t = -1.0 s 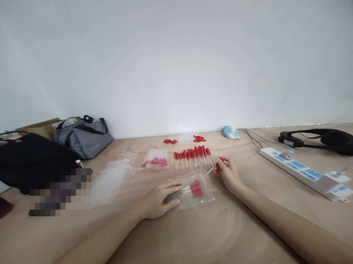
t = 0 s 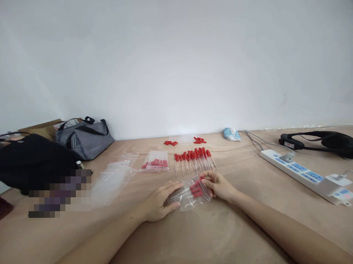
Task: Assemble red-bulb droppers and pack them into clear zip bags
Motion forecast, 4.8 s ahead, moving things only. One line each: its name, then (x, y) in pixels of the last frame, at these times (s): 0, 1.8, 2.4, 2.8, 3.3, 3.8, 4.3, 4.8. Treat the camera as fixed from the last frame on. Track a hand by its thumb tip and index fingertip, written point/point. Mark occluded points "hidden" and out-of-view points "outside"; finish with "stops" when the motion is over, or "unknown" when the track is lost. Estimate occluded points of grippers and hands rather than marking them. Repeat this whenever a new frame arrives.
clear zip bag: (190, 193) (190, 193) (190, 193) (189, 193) (190, 193) (189, 193) (180, 206) (158, 170)
red-bulb dropper: (212, 158) (215, 154) (210, 171) (197, 181) (188, 186) hidden hidden hidden
left hand: (178, 205)/(184, 186) (178, 205)/(187, 193) (178, 204)/(184, 186) (177, 204)/(185, 184) (177, 204)/(183, 184) (179, 202)/(184, 191) (196, 204)/(195, 186) (161, 160)/(161, 158)
right hand: (199, 181)/(202, 179) (212, 152)/(214, 146) (209, 169)/(212, 164) (201, 181)/(203, 177) (198, 183)/(198, 185) (202, 177)/(206, 186) (195, 196)/(200, 197) (196, 191)/(197, 187)

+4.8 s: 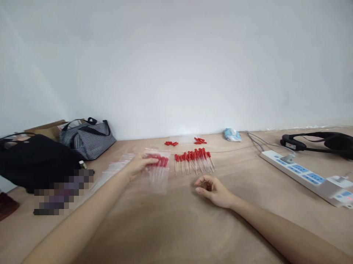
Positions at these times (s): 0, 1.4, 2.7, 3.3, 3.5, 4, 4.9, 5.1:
clear zip bag: (158, 170) (157, 160) stops
clear zip bag: hidden (110, 181) (190, 194) (191, 195) (190, 195) (189, 195) (191, 195) (192, 194)
red-bulb dropper: hidden (211, 160) (220, 160) (215, 170) (210, 175) (201, 189) (195, 198) (195, 198)
left hand: (161, 160)/(161, 158) (118, 174)/(121, 169) (185, 213)/(192, 197) (185, 213)/(190, 192) (185, 212)/(189, 189) (185, 212)/(190, 187) (181, 212)/(190, 199) (182, 211)/(192, 199)
right hand: (195, 191)/(197, 187) (198, 187)/(198, 188) (219, 157)/(226, 147) (213, 167)/(218, 160) (211, 170)/(214, 166) (204, 191)/(207, 190) (205, 174)/(204, 183) (206, 164)/(206, 164)

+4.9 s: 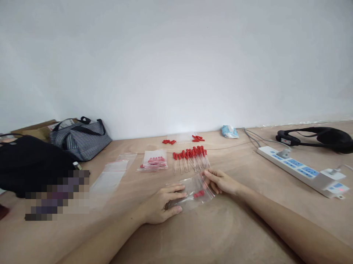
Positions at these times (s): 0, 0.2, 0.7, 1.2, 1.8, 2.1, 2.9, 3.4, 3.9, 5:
red-bulb dropper: hidden hidden (208, 155) (211, 153) (213, 172) (200, 183) (193, 190) (194, 191) (194, 191) hidden
red-bulb dropper: hidden hidden hidden hidden hidden hidden hidden (215, 154) (218, 166) (194, 189)
left hand: (181, 210)/(189, 197) (182, 209)/(191, 197) (181, 209)/(189, 194) (182, 208)/(189, 196) (181, 207)/(188, 191) (181, 207)/(187, 188) (181, 207)/(187, 193) (181, 207)/(188, 193) (181, 207)/(188, 193) (181, 206)/(187, 187)
right hand: (204, 172)/(202, 180) (205, 162)/(205, 162) (202, 147)/(202, 149) (211, 141)/(212, 145) (217, 158)/(217, 160) (208, 173)/(211, 174) (210, 154)/(213, 154) (212, 153)/(214, 150) (217, 162)/(221, 155) (202, 185)/(199, 191)

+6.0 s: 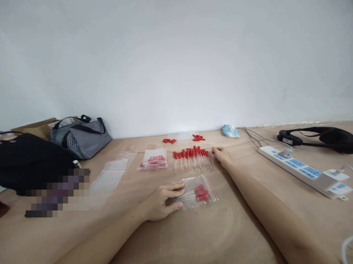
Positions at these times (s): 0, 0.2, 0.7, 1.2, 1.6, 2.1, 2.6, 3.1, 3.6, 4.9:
red-bulb dropper: (213, 157) (221, 158) (212, 170) (198, 185) (193, 188) hidden hidden hidden hidden hidden
red-bulb dropper: hidden hidden hidden hidden (208, 159) (208, 159) (211, 159) (216, 157) (220, 164) (193, 183)
left hand: (182, 207)/(189, 192) (181, 206)/(188, 192) (182, 207)/(188, 189) (181, 207)/(187, 183) (181, 207)/(188, 185) unknown
right hand: (213, 150)/(213, 152) (222, 150)/(222, 148) (218, 160)/(220, 160) (201, 185)/(206, 183) (200, 182)/(206, 188) (208, 156)/(211, 155) (209, 154)/(211, 153) (214, 153)/(213, 152) (220, 159)/(223, 156) (198, 179)/(204, 182)

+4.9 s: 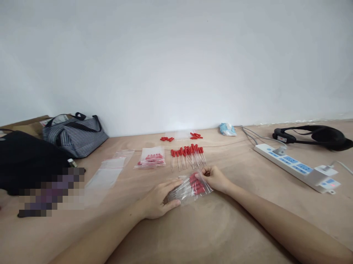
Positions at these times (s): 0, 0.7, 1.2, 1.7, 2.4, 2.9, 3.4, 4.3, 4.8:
clear zip bag: (189, 188) (189, 188) (186, 191) (162, 210) (126, 156) (130, 163) stops
clear zip bag: hidden hidden hidden hidden hidden hidden (95, 183) (180, 195) (181, 195)
red-bulb dropper: hidden hidden hidden hidden hidden hidden (203, 155) (207, 164) (209, 169)
left hand: (178, 203)/(184, 182) (179, 202)/(185, 184) (180, 194)/(183, 178) (173, 198)/(176, 192) (131, 156)/(128, 156) (114, 167)/(115, 159) (101, 174)/(101, 170) (186, 210)/(194, 193) (186, 210)/(192, 191)
right hand: (195, 176)/(201, 179) (198, 181)/(196, 179) (196, 185)/(196, 184) (187, 192)/(184, 189) (190, 195)/(186, 192) stops

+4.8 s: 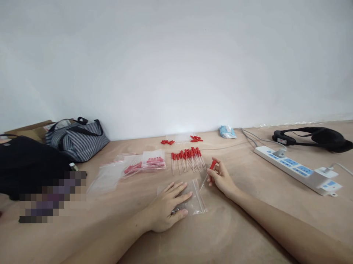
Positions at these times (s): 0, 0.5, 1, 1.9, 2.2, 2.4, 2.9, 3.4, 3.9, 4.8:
clear zip bag: (182, 198) (183, 198) (182, 195) (187, 190) (186, 190) (187, 189) (188, 187) (190, 191) stops
red-bulb dropper: (210, 172) (209, 171) (197, 189) (198, 187) (197, 187) (196, 188) (192, 190) (195, 195) stops
red-bulb dropper: hidden hidden hidden hidden hidden hidden hidden (200, 157) (200, 156) (215, 169)
left hand: (187, 213)/(193, 194) (187, 213)/(194, 193) (187, 211)/(192, 187) (178, 209)/(183, 192) (177, 209)/(184, 193) (178, 208)/(184, 193) (177, 207)/(183, 191) (175, 207)/(184, 198) stops
right hand: (207, 169)/(212, 158) (207, 167)/(211, 160) (199, 191)/(202, 188) (200, 186)/(206, 184) (197, 188)/(203, 185) (200, 193)/(202, 185) (200, 187)/(200, 186) (208, 173)/(208, 172) (196, 148)/(196, 151) (219, 156)/(220, 158)

